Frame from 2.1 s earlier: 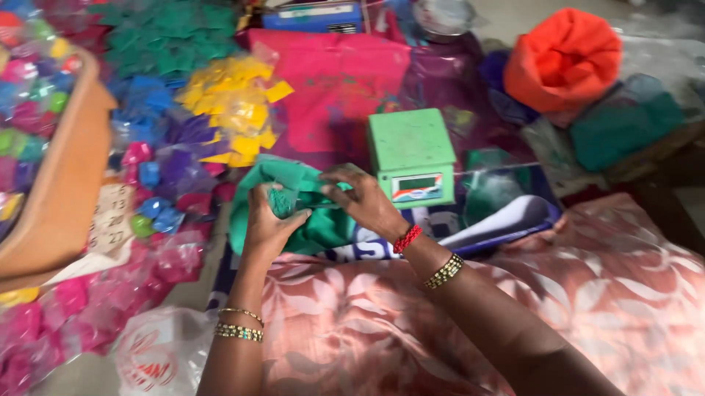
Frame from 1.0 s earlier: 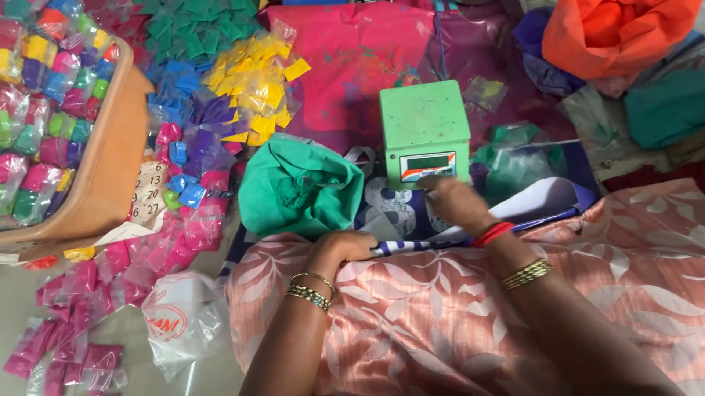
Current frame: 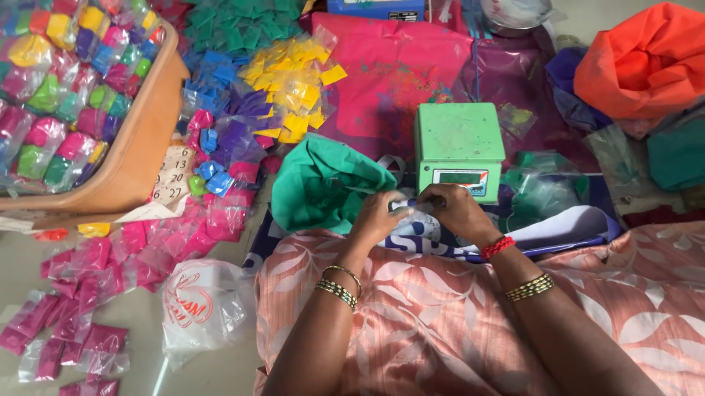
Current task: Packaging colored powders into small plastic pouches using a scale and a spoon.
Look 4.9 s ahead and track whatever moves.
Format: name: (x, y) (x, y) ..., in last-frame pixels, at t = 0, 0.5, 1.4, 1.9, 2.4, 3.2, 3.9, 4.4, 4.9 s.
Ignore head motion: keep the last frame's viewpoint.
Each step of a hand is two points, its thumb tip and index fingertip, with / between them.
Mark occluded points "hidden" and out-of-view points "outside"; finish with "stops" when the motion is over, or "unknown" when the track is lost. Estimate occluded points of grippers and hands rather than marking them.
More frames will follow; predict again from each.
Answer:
small clear plastic pouch: (403, 206) (418, 188) (416, 192) (418, 189) (416, 191) (426, 199) (425, 193) (442, 190) hidden
left hand: (413, 211)/(402, 200) (414, 188)/(418, 194) (426, 192)/(414, 202) (428, 194)/(432, 197) (433, 197)/(427, 204) (438, 204)/(428, 205) (430, 202)/(423, 204) (443, 217)/(439, 214) (435, 232)/(424, 229)
right hand: (425, 208)/(421, 200) (449, 197)/(446, 187) (425, 212)/(435, 184) (437, 205)/(436, 185) (430, 211)/(430, 187) (443, 204)/(438, 192) (444, 225)/(437, 193) (455, 209)/(441, 177) (456, 201)/(451, 187)

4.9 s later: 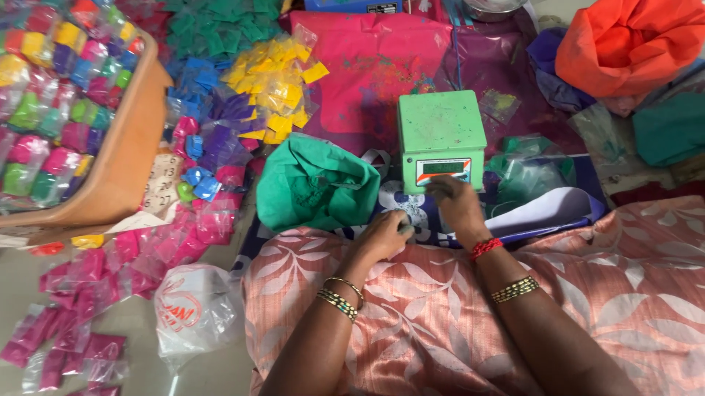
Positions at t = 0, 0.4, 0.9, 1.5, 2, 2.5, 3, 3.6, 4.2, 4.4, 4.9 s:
left hand: (413, 229)/(404, 227) (403, 252)/(401, 255) (403, 249)/(402, 250) (404, 239)/(402, 222) (405, 201)/(402, 200) (408, 197)/(408, 188) (412, 202)/(403, 200) (412, 198)/(408, 198) (413, 203)/(408, 206) (416, 207)/(411, 207) (420, 209)/(418, 208)
right hand: (433, 196)/(427, 182) (466, 215)/(474, 205) (467, 217)/(468, 198) (449, 215)/(452, 207) (430, 201)/(433, 184) (431, 206)/(438, 193) (429, 204)/(432, 187) (433, 198)/(440, 187) (431, 199)/(430, 184) (432, 205)/(426, 195) (433, 204)/(431, 198)

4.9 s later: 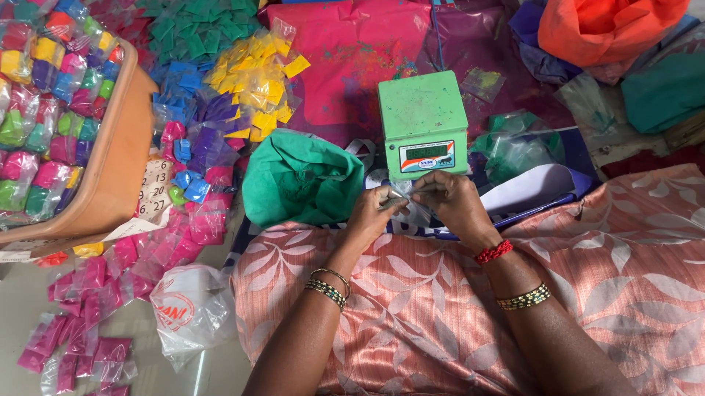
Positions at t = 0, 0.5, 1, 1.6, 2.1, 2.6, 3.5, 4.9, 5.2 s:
small clear plastic pouch: (403, 198) (405, 196) (404, 200) (387, 193) (389, 193) (391, 193) hidden (282, 205) (278, 205)
green cloth bag of powder: (302, 179) (302, 179) (302, 179) (302, 179) (302, 179) (302, 179) (302, 179) (319, 186) (326, 186)
left hand: (407, 203)/(406, 202) (407, 196)/(402, 182) (411, 203)/(406, 198) (395, 189)/(391, 188) (393, 185)/(388, 186) (399, 185)/(395, 187) (387, 205)/(370, 171) (297, 206)/(273, 193) (292, 204)/(267, 191)
right hand: (417, 197)/(416, 192) (418, 195)/(424, 188) (408, 209)/(417, 195) (430, 180)/(430, 168) (414, 201)/(416, 189) (404, 214)/(402, 205) (373, 199)/(369, 184) (328, 173)/(323, 168) (338, 190)/(329, 180)

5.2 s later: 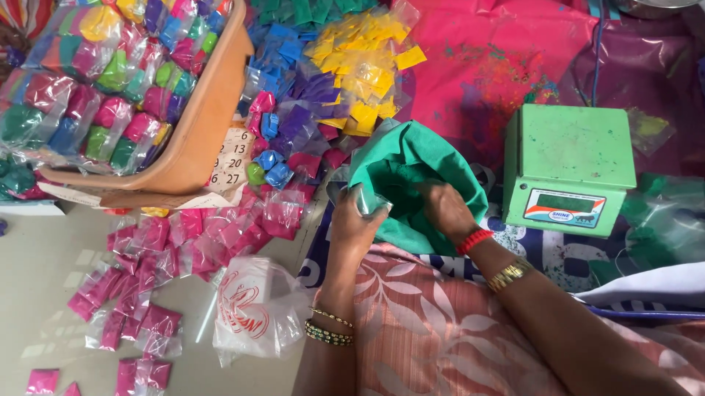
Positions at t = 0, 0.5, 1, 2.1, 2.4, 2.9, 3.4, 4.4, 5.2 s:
small clear plastic pouch: (370, 202) (372, 204) (371, 205) (368, 202) (386, 200) (395, 196) (401, 197) (369, 193) (379, 192)
small metal spoon: hidden hidden hidden (413, 207) (439, 186) (451, 180) (436, 184) (412, 219) (412, 179)
left hand: (388, 206)/(360, 183) (390, 207)/(364, 184) (390, 207)/(364, 186) (387, 207)/(363, 188) (407, 213)/(378, 173) (406, 206)/(401, 177) (414, 213)/(412, 183) (392, 199)/(368, 171) (405, 205)/(381, 168)
right hand: (429, 194)/(421, 182) (439, 213)/(437, 193) (443, 196)/(434, 185) (433, 207)/(423, 204) (465, 178)/(456, 178) (483, 169)/(469, 167) (457, 176)/(446, 176) (429, 212)/(418, 207) (442, 177)/(432, 169)

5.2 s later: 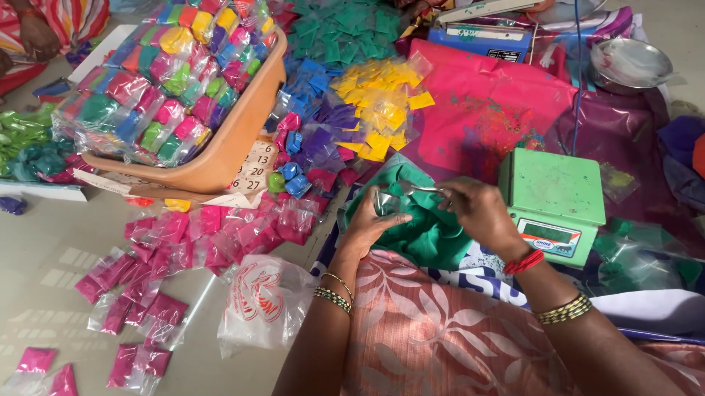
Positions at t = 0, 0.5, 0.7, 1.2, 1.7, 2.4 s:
small clear plastic pouch: (388, 205) (391, 202) (398, 202) (532, 225) hidden hidden
small metal spoon: (424, 189) (438, 222) (430, 208) (577, 219) (680, 227) outside
peach leaf-patterned cloth: (485, 346) (485, 346) (485, 346) (485, 346) (485, 346) outside
left hand: (410, 217)/(390, 186) (407, 213)/(389, 183) (417, 221)/(396, 181) (479, 261)/(468, 195) (395, 235)/(379, 218) (404, 237)/(401, 223)
right hand: (446, 194)/(438, 188) (452, 217)/(445, 209) (422, 210)/(425, 191) (549, 234)/(555, 231) (688, 245)/(684, 242) outside

